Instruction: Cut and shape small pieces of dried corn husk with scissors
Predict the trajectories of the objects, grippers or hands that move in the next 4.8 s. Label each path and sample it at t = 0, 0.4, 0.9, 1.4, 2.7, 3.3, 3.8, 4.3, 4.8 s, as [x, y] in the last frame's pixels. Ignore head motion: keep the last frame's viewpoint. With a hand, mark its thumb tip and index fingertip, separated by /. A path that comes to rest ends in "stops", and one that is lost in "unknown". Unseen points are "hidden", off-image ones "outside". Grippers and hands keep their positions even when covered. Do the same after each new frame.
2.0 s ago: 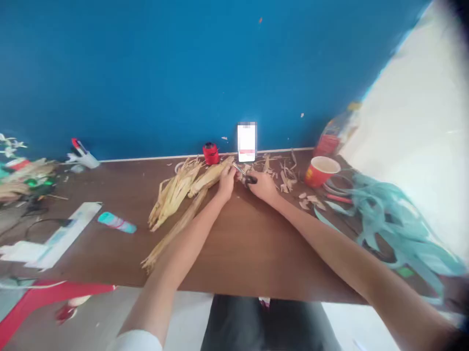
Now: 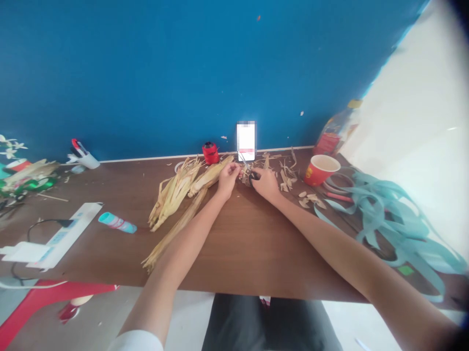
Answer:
left hand: [241, 166]/[239, 167] [242, 167]/[239, 167] [243, 170]/[243, 169] [246, 174]/[247, 173] [236, 163]/[235, 167] [236, 163]/[235, 167] [236, 163]/[237, 165] [239, 165]/[238, 165] [243, 168]/[240, 165]

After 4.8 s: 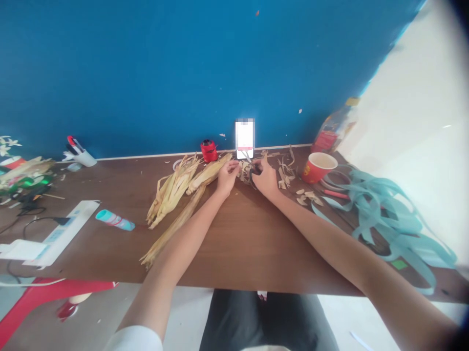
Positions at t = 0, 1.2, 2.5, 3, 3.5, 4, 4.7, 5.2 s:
small corn husk piece: [238, 165] [246, 168] [247, 169] [248, 167] [247, 167] [247, 168] [241, 167] [234, 165]
left hand: [241, 166]/[238, 163] [248, 172]/[247, 169] [245, 169]/[246, 170] [248, 170]/[249, 169] [248, 171]/[244, 164] [250, 173]/[246, 164] [244, 167]/[239, 161] [240, 165]/[232, 160]
right hand: [251, 172]/[252, 165] [250, 172]/[253, 160] [249, 170]/[252, 162] [247, 172]/[252, 161] [249, 171]/[253, 160] [252, 170]/[256, 158] [248, 174]/[248, 166] [250, 179]/[244, 171]

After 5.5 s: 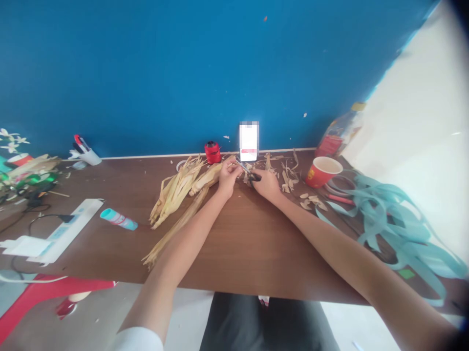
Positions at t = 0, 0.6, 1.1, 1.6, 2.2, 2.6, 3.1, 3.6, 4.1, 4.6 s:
black-handled scissors: [250, 174] [250, 174] [250, 174] [249, 175] [256, 178] [257, 183] [256, 187] stops
small corn husk piece: [237, 167] [238, 166] [236, 166] [235, 165] [234, 165] [236, 166] [247, 166] [250, 169] stops
left hand: [243, 167]/[235, 162] [242, 166]/[235, 161] [240, 165]/[233, 162] [240, 165]/[233, 162] [237, 164]/[233, 164] [241, 166]/[237, 165] [246, 169]/[241, 165] [252, 173]/[253, 172] [248, 174]/[250, 178] [248, 174]/[250, 177]
right hand: [254, 181]/[248, 175] [256, 181]/[248, 174] [254, 181]/[248, 174] [254, 181]/[247, 177] [257, 177]/[268, 161] [264, 186]/[261, 178] [251, 169]/[253, 168] [257, 169]/[254, 169] [257, 170]/[253, 167] [255, 171]/[254, 173]

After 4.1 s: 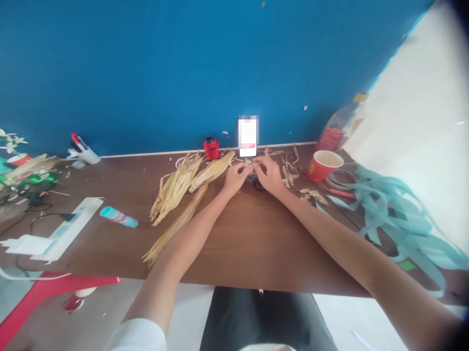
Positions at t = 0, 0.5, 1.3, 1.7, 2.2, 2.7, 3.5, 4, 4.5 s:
left hand: [247, 170]/[249, 174] [247, 169]/[249, 172] [246, 170]/[251, 171] [249, 171]/[255, 166] [243, 169]/[247, 174] [247, 164]/[252, 162] [248, 163]/[248, 165] [245, 163]/[245, 164] [250, 166]/[250, 166]
right hand: [256, 165]/[252, 162] [254, 167]/[253, 168] [251, 170]/[249, 169] [253, 170]/[251, 169] [255, 166]/[253, 164] [250, 168]/[248, 169] [250, 171]/[250, 174] [257, 163]/[252, 164] [253, 168]/[252, 174]

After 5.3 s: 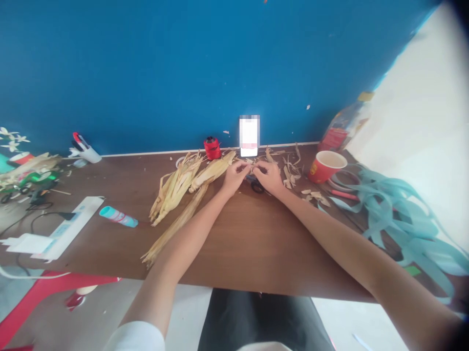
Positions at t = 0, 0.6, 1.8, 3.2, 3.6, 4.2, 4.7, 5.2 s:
right hand: [255, 169]/[255, 175] [256, 170]/[257, 176] [254, 169]/[257, 175] [253, 170]/[250, 172] [255, 167]/[252, 167] [253, 169]/[249, 167] stops

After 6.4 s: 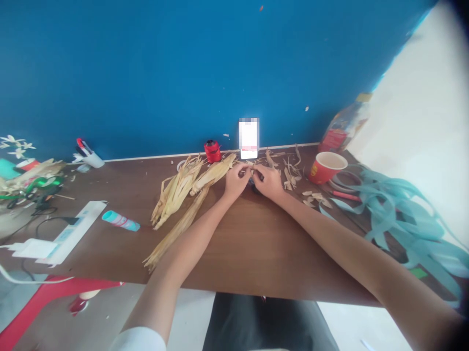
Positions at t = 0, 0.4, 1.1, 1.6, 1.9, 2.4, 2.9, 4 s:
left hand: [250, 170]/[253, 168] [248, 173]/[248, 176] [250, 172]/[247, 178] [247, 168]/[247, 174] [250, 169]/[251, 168] [247, 171]/[247, 175] [252, 170]/[253, 169] [250, 169]/[251, 170]

